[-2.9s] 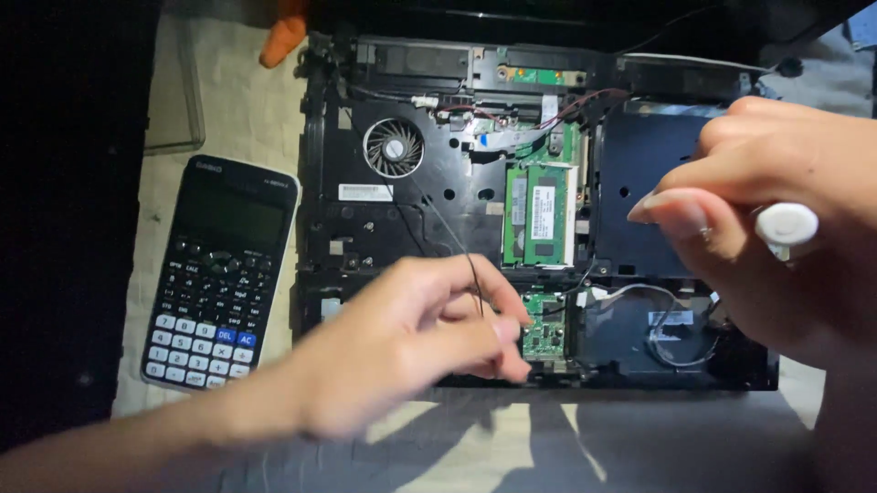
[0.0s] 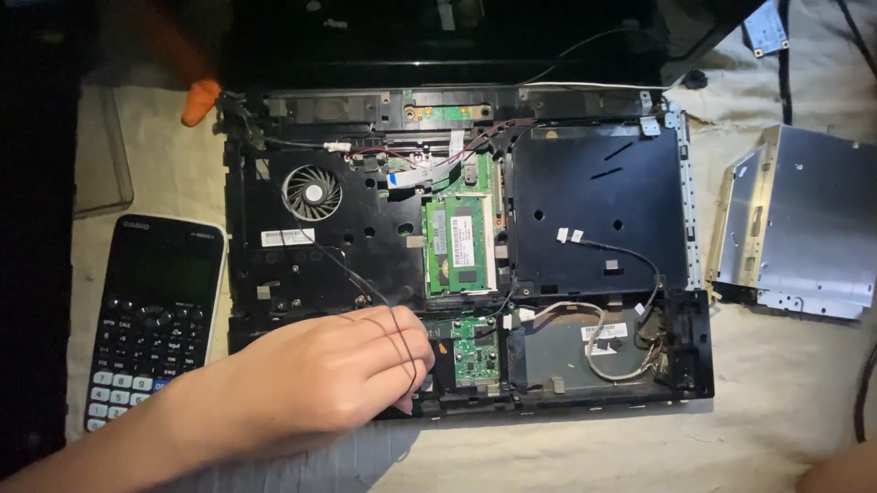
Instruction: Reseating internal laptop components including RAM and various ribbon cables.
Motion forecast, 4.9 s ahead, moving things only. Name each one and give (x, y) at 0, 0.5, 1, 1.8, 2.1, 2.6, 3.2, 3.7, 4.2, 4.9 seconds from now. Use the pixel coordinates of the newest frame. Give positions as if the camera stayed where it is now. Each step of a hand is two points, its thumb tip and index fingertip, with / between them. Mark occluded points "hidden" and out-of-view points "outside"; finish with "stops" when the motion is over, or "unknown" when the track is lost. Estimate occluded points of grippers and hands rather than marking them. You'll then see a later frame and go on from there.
white-handled screwdriver: hidden hidden (801, 96) (395, 136) (404, 137) (403, 136) (387, 138) (389, 160) (387, 173) (358, 164)
thin black antenna wire: (389, 311) (336, 327) (250, 228) (326, 211) (356, 204) (384, 168) (367, 181) (360, 195) (368, 213) (334, 266)
black cable with white connector: (336, 147) (336, 147) (336, 147) (341, 144) (354, 143) (358, 143) (355, 141) (347, 154) hidden hidden
left hand: (424, 381)/(409, 372) (412, 378)/(402, 382) (222, 257)/(187, 216) (307, 160)/(318, 131) (340, 143)/(316, 143) (326, 125)/(323, 138) (329, 119)/(318, 135) (342, 145)/(319, 133) (338, 135)/(337, 139) (305, 137)/(326, 127)

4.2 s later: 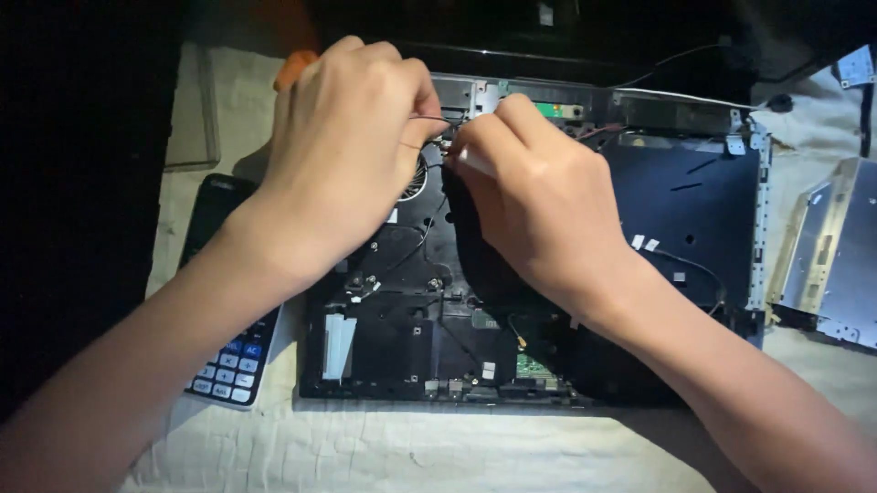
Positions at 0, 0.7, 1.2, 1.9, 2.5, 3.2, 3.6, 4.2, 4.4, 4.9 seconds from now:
white-handled screwdriver: (476, 160) (450, 148) (452, 145) (463, 148) (478, 135) (513, 144) (521, 144) (596, 163) (584, 172) (586, 180)
thin black antenna wire: (441, 199) (403, 247) (404, 241) (409, 241) (433, 185) (441, 172) (440, 168) (388, 103) (398, 94) (307, 55)
black cable with white connector: hidden hidden hidden hidden (433, 129) (441, 121) (447, 122) (442, 118) (448, 115) (441, 121)
red and black wire bundle: hidden hidden hidden hidden hidden (476, 146) (478, 141) (515, 156) (519, 168) (517, 170)
left hand: (424, 117)/(424, 121) (392, 115)/(419, 108) (382, 129)/(417, 113) (404, 116)/(425, 112) (420, 99)/(430, 106) (425, 118)/(430, 106) (439, 111)/(421, 91) (411, 121)/(402, 122) (422, 97)/(413, 102) (348, 60)/(357, 26)
right hand: (463, 150)/(473, 156) (462, 131)/(462, 137) (461, 128)/(457, 133) (477, 131)/(457, 135) (469, 118)/(473, 130) (494, 135)/(503, 137) (502, 141)/(500, 143) (560, 183)/(603, 184) (554, 195)/(604, 190) (578, 196)/(599, 196)

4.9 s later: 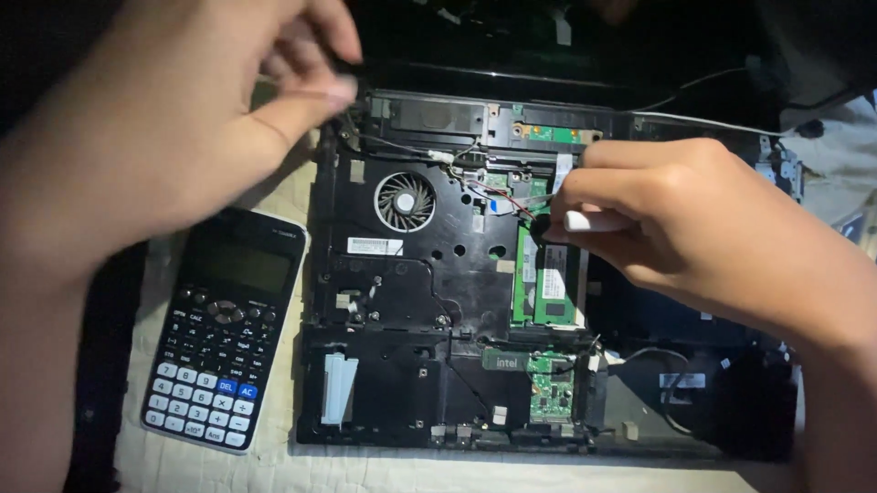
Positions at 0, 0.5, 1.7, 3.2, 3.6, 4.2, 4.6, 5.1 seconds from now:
white-handled screwdriver: (595, 220) (601, 224) (599, 226) (583, 219) (579, 227) (552, 244) (557, 209) (549, 210)
thin black antenna wire: (295, 93) (284, 105) (319, 140) hidden (446, 221) stops
black cable with white connector: (440, 156) (440, 156) (440, 156) hidden (455, 166) (444, 159) stops
red and black wire bundle: (521, 207) (516, 204) (521, 206) (525, 200) (488, 189) (475, 207) (493, 185) (496, 198)
left hand: (339, 98)/(349, 62) (317, 126)/(314, 104) (319, 156)/(338, 143) (376, 323)/(509, 166) (444, 163)/(443, 152) (432, 148)/(416, 138) (436, 139)/(426, 142) (434, 144)/(424, 146)
right hand: (587, 236)/(610, 240) (567, 243)/(581, 238) (584, 238)/(580, 243) (545, 236)/(512, 169) (581, 230)/(495, 189) (573, 246)/(490, 206) (543, 211)/(504, 172) (529, 214)/(491, 168)

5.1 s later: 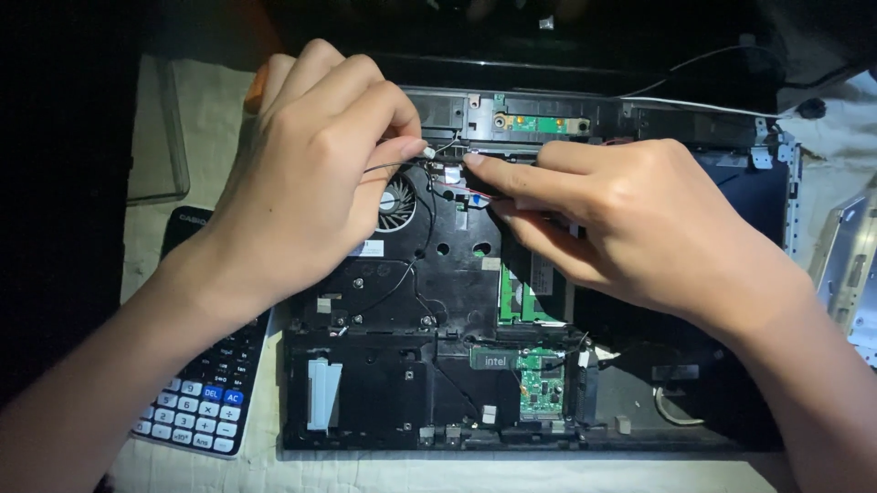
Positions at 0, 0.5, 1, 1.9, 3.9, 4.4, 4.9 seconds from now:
white-handled screwdriver: (534, 205) (643, 175) (755, 144) (809, 106) outside hidden hidden
thin black antenna wire: (430, 219) (429, 215) (394, 175) (418, 218) stops
red and black wire bundle: (480, 194) (478, 194) (517, 199) stops
thin white antenna wire: (699, 105) (699, 105) (699, 105) (772, 116) (707, 46) (781, 203) (781, 203)
left hand: (413, 139)/(402, 142) (403, 149)/(394, 160) (399, 159)/(401, 159) (447, 217)/(428, 150) (449, 203)/(432, 146) (449, 202)/(431, 151) (453, 207)/(435, 160)
right hand: (514, 211)/(472, 163) (511, 210)/(468, 166) (709, 162)/(694, 134) (811, 141)/(765, 108) (839, 127)/(853, 165) unknown

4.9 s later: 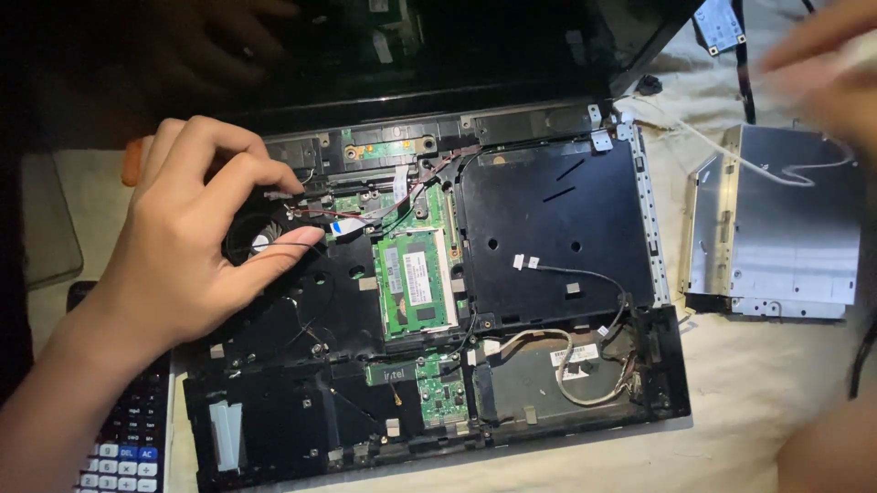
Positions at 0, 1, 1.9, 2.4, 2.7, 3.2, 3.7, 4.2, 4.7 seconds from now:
white-handled screwdriver: hidden (472, 162) (391, 222) (347, 191) (329, 202) (319, 223) (320, 234) (310, 257) (344, 227)
thin black antenna wire: (285, 246) (287, 240) (276, 227) (266, 232) (273, 236) (267, 237) (260, 246) (268, 241) (275, 235)
red and black wire bundle: (380, 216) (386, 184) (345, 216) (325, 204) (313, 198) (311, 191) (310, 184) (307, 181) (326, 179)
left hand: (318, 232)/(292, 193) (245, 228)/(267, 158) (274, 164)/(232, 156) (272, 159)/(226, 190) (267, 160)/(230, 188) (266, 166)/(226, 191) (267, 177)/(249, 181) (286, 192)/(261, 185) (281, 183)/(253, 178)
right hand: (782, 97)/(750, 66) (399, 205)/(413, 191) (357, 241)/(335, 228) (334, 213)/(331, 221) (315, 209)/(294, 208) (315, 183)/(284, 196) (306, 182)/(299, 203) (279, 193)/(302, 208) (318, 193)/(298, 191)

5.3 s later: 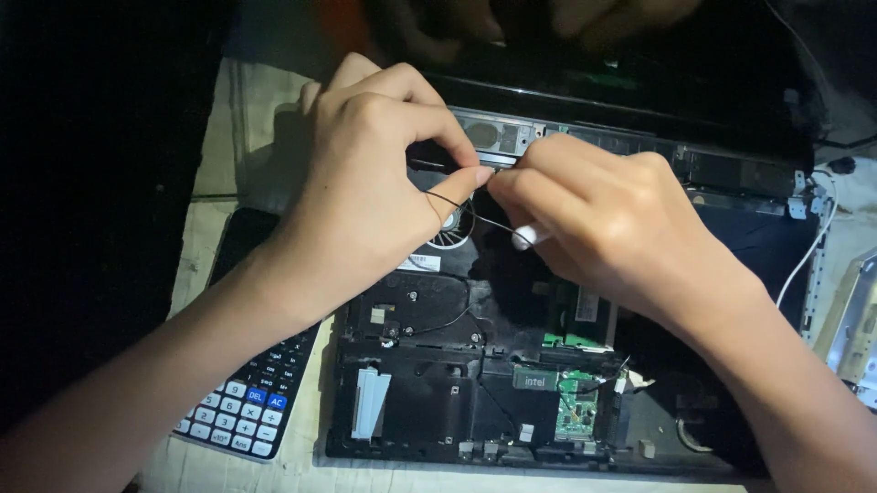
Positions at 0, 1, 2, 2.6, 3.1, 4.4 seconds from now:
white-handled screwdriver: (530, 236) (539, 231) (541, 225) (525, 235) (538, 228) (586, 161)
thin black antenna wire: (473, 215) (466, 225) (457, 213) (456, 211) (465, 217) (456, 221)
right hand: (549, 186)/(521, 196) (540, 177)/(535, 206) (533, 171)/(541, 198) (512, 172)/(530, 199) (522, 173)/(527, 194) (516, 184)/(545, 177)

